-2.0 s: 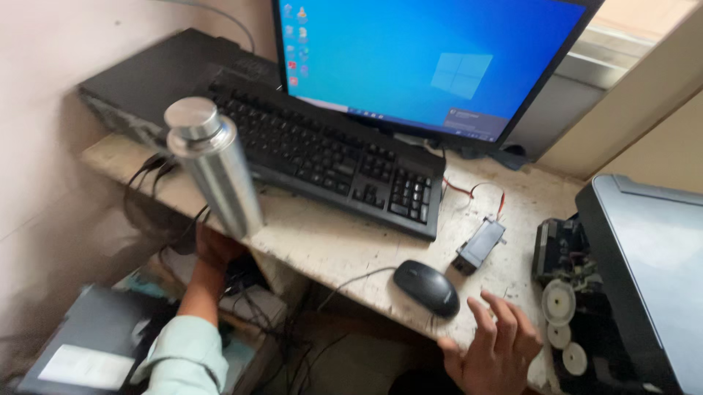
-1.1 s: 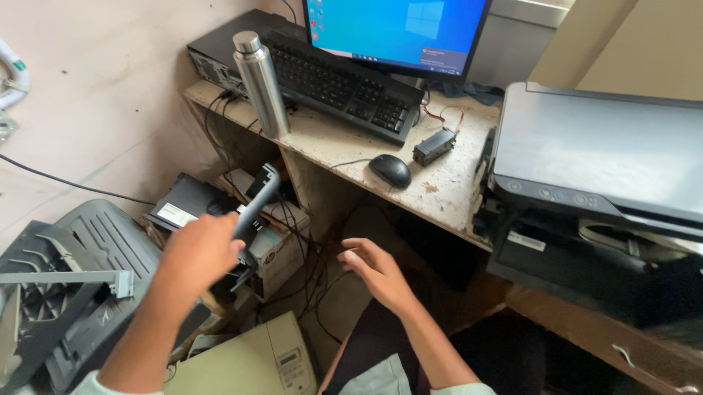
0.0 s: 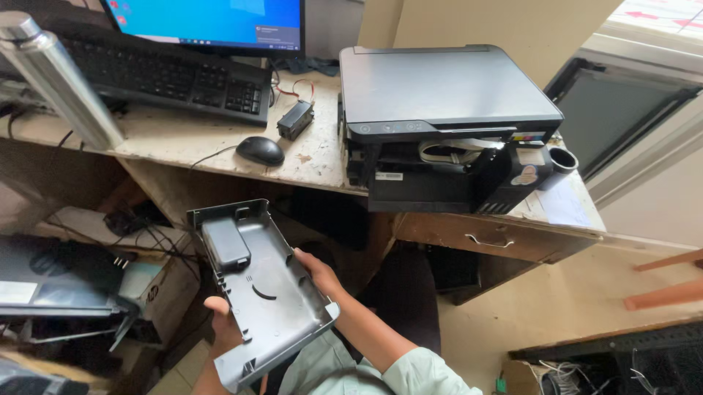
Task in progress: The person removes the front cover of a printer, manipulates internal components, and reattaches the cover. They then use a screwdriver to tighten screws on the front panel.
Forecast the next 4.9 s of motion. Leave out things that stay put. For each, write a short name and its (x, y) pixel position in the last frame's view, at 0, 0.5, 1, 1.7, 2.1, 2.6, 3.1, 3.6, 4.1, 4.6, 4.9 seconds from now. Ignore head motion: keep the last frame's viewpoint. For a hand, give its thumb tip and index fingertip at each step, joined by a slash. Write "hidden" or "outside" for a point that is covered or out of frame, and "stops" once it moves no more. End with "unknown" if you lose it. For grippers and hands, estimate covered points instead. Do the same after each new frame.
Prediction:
black printer with gray lid: (448, 123) (448, 123) (419, 126) (413, 148) (425, 153) (420, 151) (413, 154) stops
black plastic printer cover panel: (261, 287) (256, 271) (285, 276) (313, 265) (322, 262) (327, 261) (323, 269) (311, 270) (308, 274) (313, 274) (317, 271)
black printer power supply box: (304, 162) (304, 162) (304, 162) (304, 162) (304, 162) (304, 162) (290, 157) (296, 157) stops
left hand: (203, 293)/(249, 259) (185, 283)/(259, 222) (224, 276)/(289, 233) (264, 263)/(322, 229) (280, 261)/(331, 226) (280, 262)/(331, 228) (286, 272)/(333, 252) (272, 269)/(319, 240) (267, 271)/(318, 242) (271, 270)/(321, 243) (280, 265)/(331, 251)
right hand: (297, 249)/(285, 262) (352, 202)/(376, 188) (364, 177)/(376, 175) (407, 218)/(412, 212) (440, 226)/(447, 225) (437, 224)/(464, 230) (290, 205)/(299, 181) (319, 188)/(311, 163) (322, 191)/(309, 159) (330, 199)/(319, 162) (328, 203)/(316, 167)

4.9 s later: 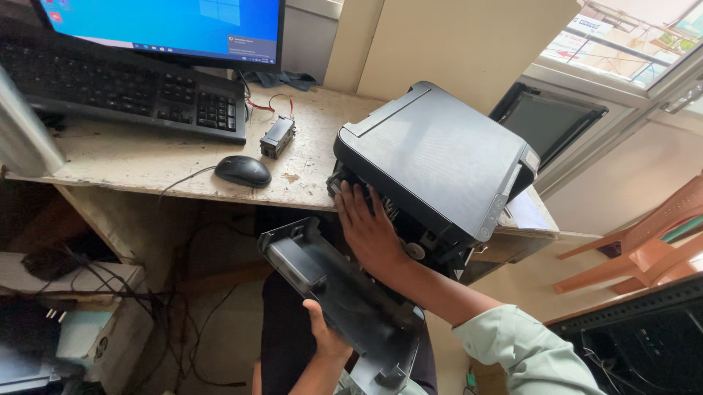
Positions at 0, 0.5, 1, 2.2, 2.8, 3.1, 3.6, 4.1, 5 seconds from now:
black plastic printer cover panel: (343, 298) (343, 297) (366, 289) (313, 301) (343, 297) (368, 291) (375, 292) (376, 291) (382, 285)
black printer power supply box: (338, 187) (342, 182) (339, 189) (415, 199) stops
left hand: (303, 297)/(353, 275) (307, 300)/(354, 277) (330, 288)/(370, 267) (286, 315)/(317, 269) (299, 313)/(339, 265) (330, 302)/(380, 272) (346, 309)/(384, 285) (355, 309)/(391, 295) (373, 295)/(397, 288)
right hand: (352, 226)/(341, 190) (353, 223)/(344, 189) (359, 221)/(345, 193) (395, 267)/(398, 247) (413, 282)/(415, 263) (416, 282)/(411, 266) (420, 276)/(411, 270) (420, 272)/(412, 272) (499, 270)/(493, 275)

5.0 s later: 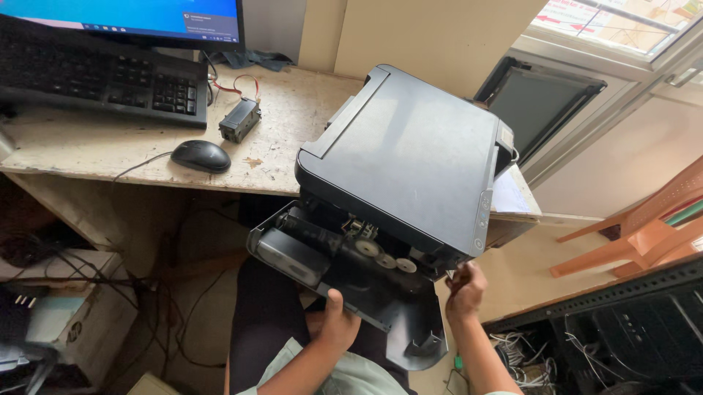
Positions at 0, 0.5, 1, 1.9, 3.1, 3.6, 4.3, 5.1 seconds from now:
black plastic printer cover panel: (347, 280) (346, 286) (343, 290) (344, 290) (344, 291) (342, 289) (345, 293) (333, 241)
black printer power supply box: (313, 228) (313, 228) (262, 238) (260, 239) (266, 234) (265, 228) (267, 236) (309, 202)
left hand: (335, 291)/(365, 282) (318, 303)/(361, 281) (318, 310)/(353, 276) (327, 311)/(349, 268) (325, 313)/(355, 279) (322, 313)/(357, 276) (326, 311)/(352, 278) (312, 234)/(329, 219)
right hand: (473, 263)/(466, 269) (361, 287)/(347, 272) (326, 260)/(309, 237) (329, 257)/(302, 227) (322, 252)/(310, 232) (324, 261)/(314, 242) (328, 251)/(324, 234) (344, 219)/(332, 207)

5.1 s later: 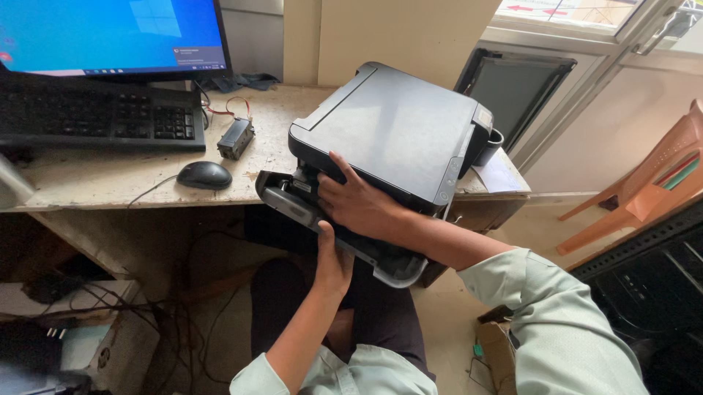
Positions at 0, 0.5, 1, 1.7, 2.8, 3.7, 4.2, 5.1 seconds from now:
black printer with gray lid: (387, 148) (387, 148) (387, 148) (399, 140) (405, 139) (396, 125) (398, 126) (389, 128)
black plastic printer cover panel: (338, 233) (343, 227) (342, 207) (339, 210) (351, 213) (352, 213) (350, 214) (349, 208)
left hand: (317, 225)/(333, 214) (327, 214)/(323, 202) (329, 191)/(332, 208) (331, 193)/(321, 204) (345, 194)/(285, 199) (272, 177)/(276, 165) (278, 170)/(288, 179) (333, 203)/(307, 199)
right hand: (345, 209)/(332, 200) (359, 217)/(342, 210) (488, 166)/(478, 157) (474, 170)/(453, 145) (460, 255)/(470, 153) (426, 221)/(462, 164) (426, 227)/(464, 168) (427, 235)/(455, 166)

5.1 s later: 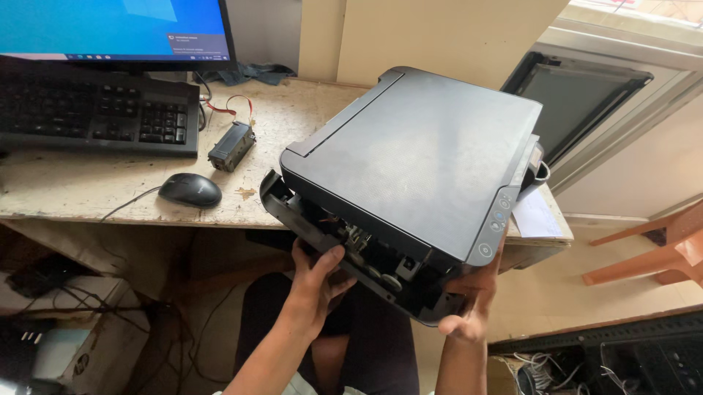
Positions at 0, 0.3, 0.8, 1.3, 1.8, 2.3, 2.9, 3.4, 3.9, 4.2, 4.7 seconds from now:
black plastic printer cover panel: (351, 261) (344, 275) (350, 275) (350, 279) (347, 271) (351, 269) (348, 264) (338, 273) (336, 283) (330, 297) (350, 283)
left hand: (333, 253)/(307, 230) (334, 266)/(311, 238) (335, 267)/(315, 230) (339, 274)/(292, 255) (331, 279)/(310, 253) (343, 264)/(329, 238) (343, 263)/(325, 239) (333, 276)/(335, 248) (329, 284)/(334, 254) (320, 300)/(338, 279) (342, 289)/(315, 256)
right hand: (448, 328)/(495, 227) (459, 311)/(501, 225) (453, 302)/(505, 225) (452, 300)/(508, 223) (452, 299)/(505, 218) (464, 292)/(502, 218) (503, 299)/(490, 223) (512, 295)/(493, 220) (511, 294)/(493, 220) (514, 297)/(494, 223) (500, 295)/(488, 231)

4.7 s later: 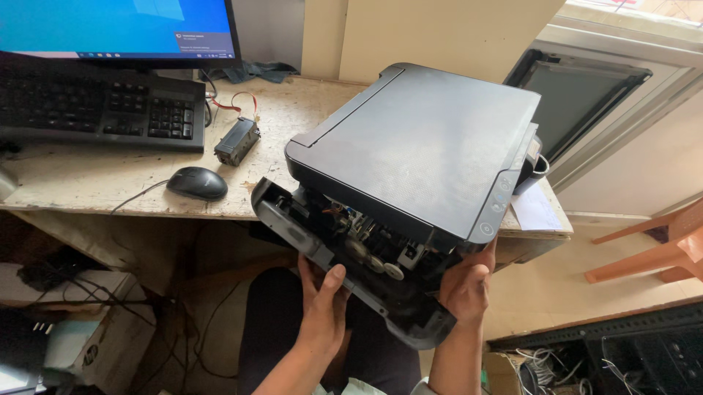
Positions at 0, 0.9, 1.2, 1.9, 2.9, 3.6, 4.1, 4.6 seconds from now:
black plastic printer cover panel: (346, 269) (242, 196) (252, 156) (246, 161) (245, 133) stops
black printer power supply box: (311, 206) (311, 206) (311, 206) (311, 206) (293, 200) (298, 204) stops
left hand: (338, 271)/(313, 245) (201, 185)/(238, 182) (192, 114)/(220, 123) (249, 228)/(174, 181) (301, 225)/(312, 209) (299, 219)/(316, 209) stops

